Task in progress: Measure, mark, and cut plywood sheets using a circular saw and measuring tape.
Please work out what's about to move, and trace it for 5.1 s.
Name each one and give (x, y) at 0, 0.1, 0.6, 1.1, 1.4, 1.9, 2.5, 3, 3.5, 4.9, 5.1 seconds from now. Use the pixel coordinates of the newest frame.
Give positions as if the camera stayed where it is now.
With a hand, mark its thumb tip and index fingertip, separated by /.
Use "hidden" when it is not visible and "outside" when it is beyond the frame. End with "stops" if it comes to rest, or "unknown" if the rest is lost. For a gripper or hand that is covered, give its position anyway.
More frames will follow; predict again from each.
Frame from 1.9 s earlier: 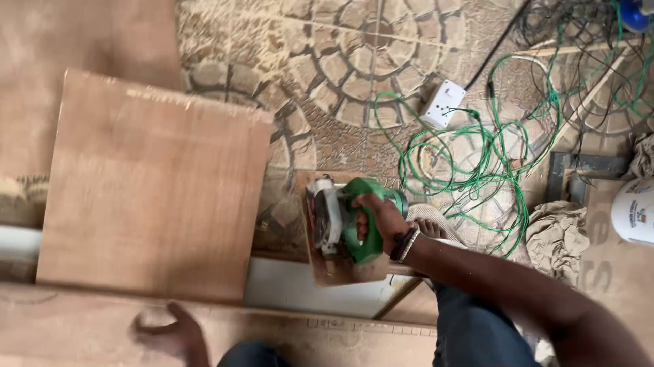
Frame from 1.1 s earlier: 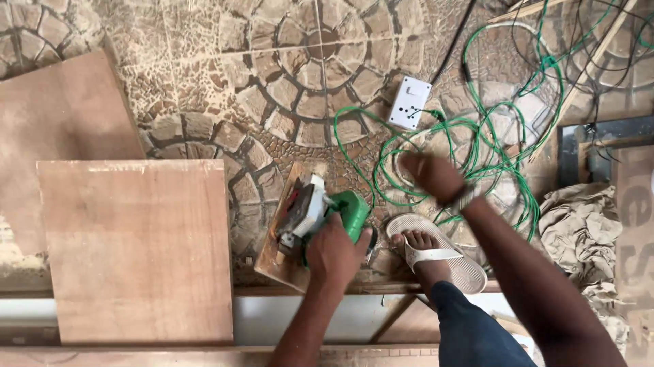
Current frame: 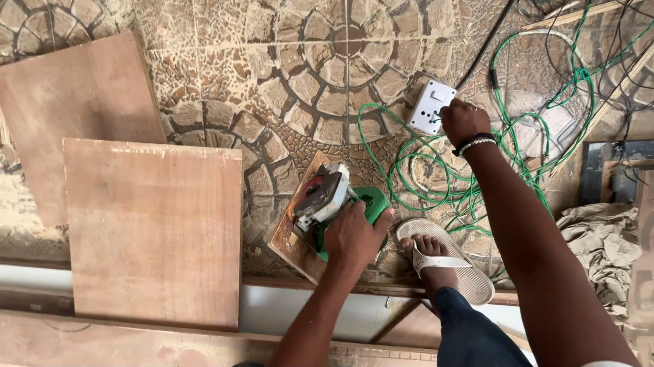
green circular saw: (331, 214) (331, 214) (320, 231) (255, 296) (153, 364) outside outside outside outside outside outside
left hand: (392, 212)/(363, 208) (390, 213)/(361, 209) (385, 223)/(361, 220) (332, 282)/(312, 256) (297, 340)/(254, 297) outside (156, 364)/outside (159, 364)/outside (164, 363)/outside stops
right hand: (443, 118)/(443, 120) (442, 120)/(445, 112) (385, 242)/(364, 253) (341, 247)/(336, 248) (285, 274)/(279, 261) (263, 333)/(275, 328) (251, 343)/(270, 344) (213, 341)/(234, 343) (151, 335)/(177, 337) outside/(35, 318) outside/(2, 314)

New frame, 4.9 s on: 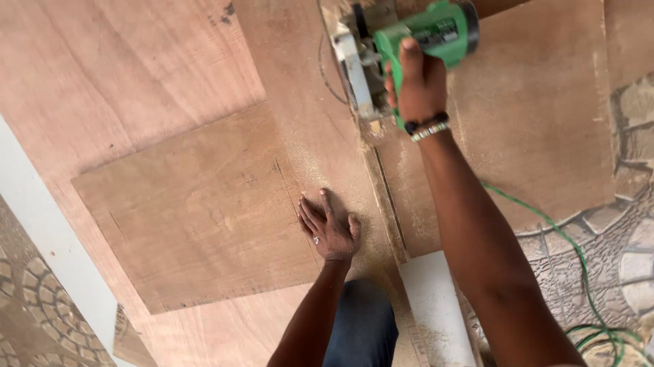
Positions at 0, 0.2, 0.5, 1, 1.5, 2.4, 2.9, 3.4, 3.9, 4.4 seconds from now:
green circular saw: (396, 49) (409, 6) outside outside outside stops
square plywood panel with one white face: (506, 122) (506, 122) (506, 122) (506, 122) (506, 122) (506, 122) (506, 122) (506, 122) (497, 140) outside
left hand: (350, 213)/(320, 190) (353, 213)/(321, 191) (353, 213)/(321, 191) (353, 211)/(321, 189) (353, 208)/(319, 186) (349, 283)/(332, 240) (347, 291)/(332, 246) (370, 269)/(329, 236) (377, 274)/(341, 246) (372, 273)/(340, 250)
right hand: (412, 38)/(389, 68) (414, 2)/(395, 27) (624, 198)/(604, 182) (581, 336)/(579, 334) (534, 332)/(522, 330) outside outside (478, 232)/(470, 225) (492, 217)/(484, 216) outside

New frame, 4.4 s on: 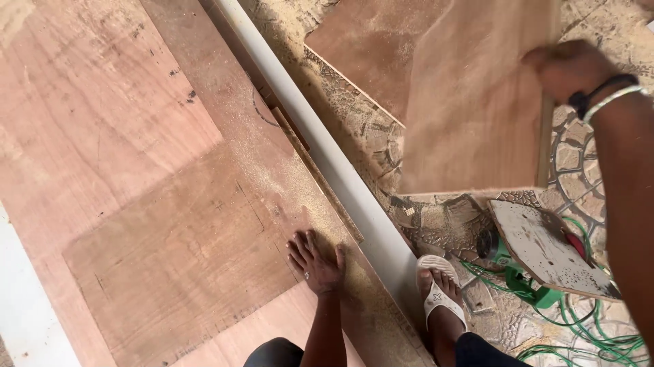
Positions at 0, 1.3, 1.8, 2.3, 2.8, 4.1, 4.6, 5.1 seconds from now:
square plywood panel with one white face: (480, 92) (465, 82) (464, 51) (467, 53) (456, 51) (389, 106) (374, 148) (397, 147)
left hand: (337, 246)/(304, 232) (334, 242)/(301, 230) (520, 173)/(476, 153) (511, 178)/(479, 151) (518, 165)/(477, 145) (430, 172)/(424, 165) (388, 207)/(380, 208) (419, 201)/(414, 213)
right hand: (522, 60)/(531, 85) (486, 75)/(504, 57) (485, 67)/(488, 55) (493, 73)/(491, 61) (484, 67)/(483, 55) (452, 187)/(430, 210) (449, 184)/(441, 193) (492, 160)/(479, 182)

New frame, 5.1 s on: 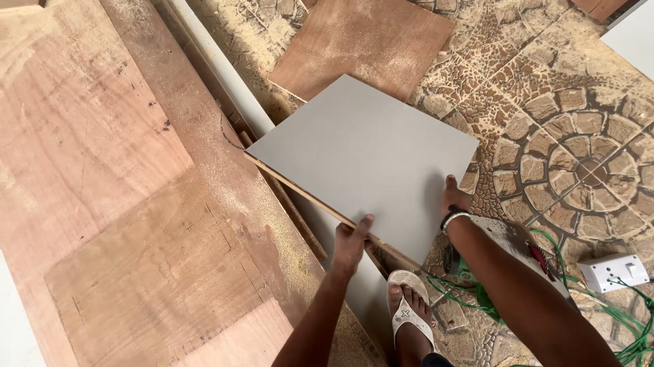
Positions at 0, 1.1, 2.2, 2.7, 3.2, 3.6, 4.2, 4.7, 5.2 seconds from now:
square plywood panel with one white face: (366, 165) (416, 119) stops
left hand: (369, 218)/(368, 230) (268, 296)/(235, 257) (257, 361)/(217, 345) outside/(214, 364) outside/(218, 361) outside/(215, 362) outside/(231, 364) outside outside
right hand: (451, 176)/(444, 197) (436, 141)/(442, 139) (336, 326)/(356, 306) (346, 341)/(361, 320) (337, 344)/(354, 318) (340, 319)/(358, 306) (344, 304)/(358, 314) (343, 298)/(357, 311) (341, 294)/(368, 308)

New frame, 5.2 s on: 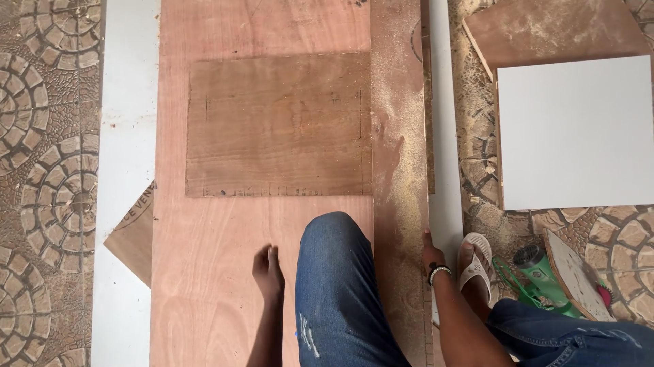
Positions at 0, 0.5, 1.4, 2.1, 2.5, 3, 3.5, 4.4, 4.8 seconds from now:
long narrow plywood strip: (399, 127) (399, 132) (418, 128) (418, 128) (421, 109) (445, 108) (485, 196) stops
rectangular brown plywood sheet: (286, 126) (286, 126) (286, 126) (286, 126) (286, 126) (286, 126) (311, 123) (395, 89) (391, 94)
left hand: (273, 249)/(272, 246) (397, 182)/(382, 182) (332, 217)/(325, 182) (320, 180)/(283, 147) (317, 181)/(283, 144) (314, 184)/(280, 148) (313, 183)/(281, 145) (380, 159)/(353, 130) (280, 163)/(258, 162)
right hand: (427, 229)/(429, 254) (434, 275)/(423, 296) (495, 200)/(513, 192) (407, 189)/(425, 156) (393, 119)/(426, 97) (421, 109)/(463, 95) (443, 155)/(450, 154) (468, 183)/(467, 185) (428, 175)/(422, 184)

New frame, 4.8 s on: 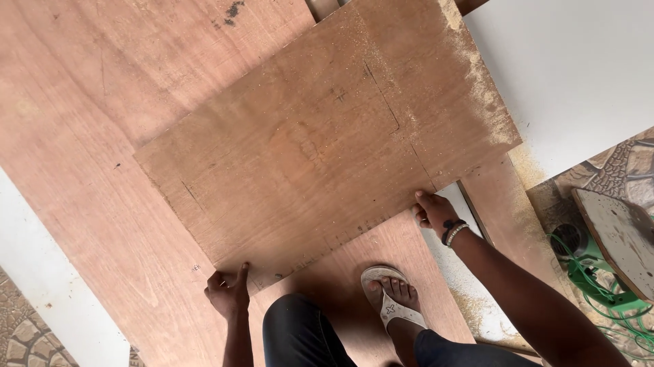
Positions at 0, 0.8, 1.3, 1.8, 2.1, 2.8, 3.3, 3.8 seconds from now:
rectangular brown plywood sheet: (332, 138) (338, 187) stops
blue tape measure: hidden hidden outside (416, 319) (434, 296) (317, 275) (312, 275) (343, 256)
left hand: (248, 266)/(223, 274) outside outside (426, 316)/(413, 280) (451, 299)/(432, 267) (320, 269)/(316, 267) (312, 267)/(307, 265) (349, 256)/(346, 252)
right hand: (419, 194)/(416, 204) (526, 241)/(511, 219) (597, 316)/(594, 298) (418, 272)/(404, 267) (438, 276)/(431, 266) (546, 84)/(544, 82) (539, 101)/(525, 103) (593, 129)/(575, 140)

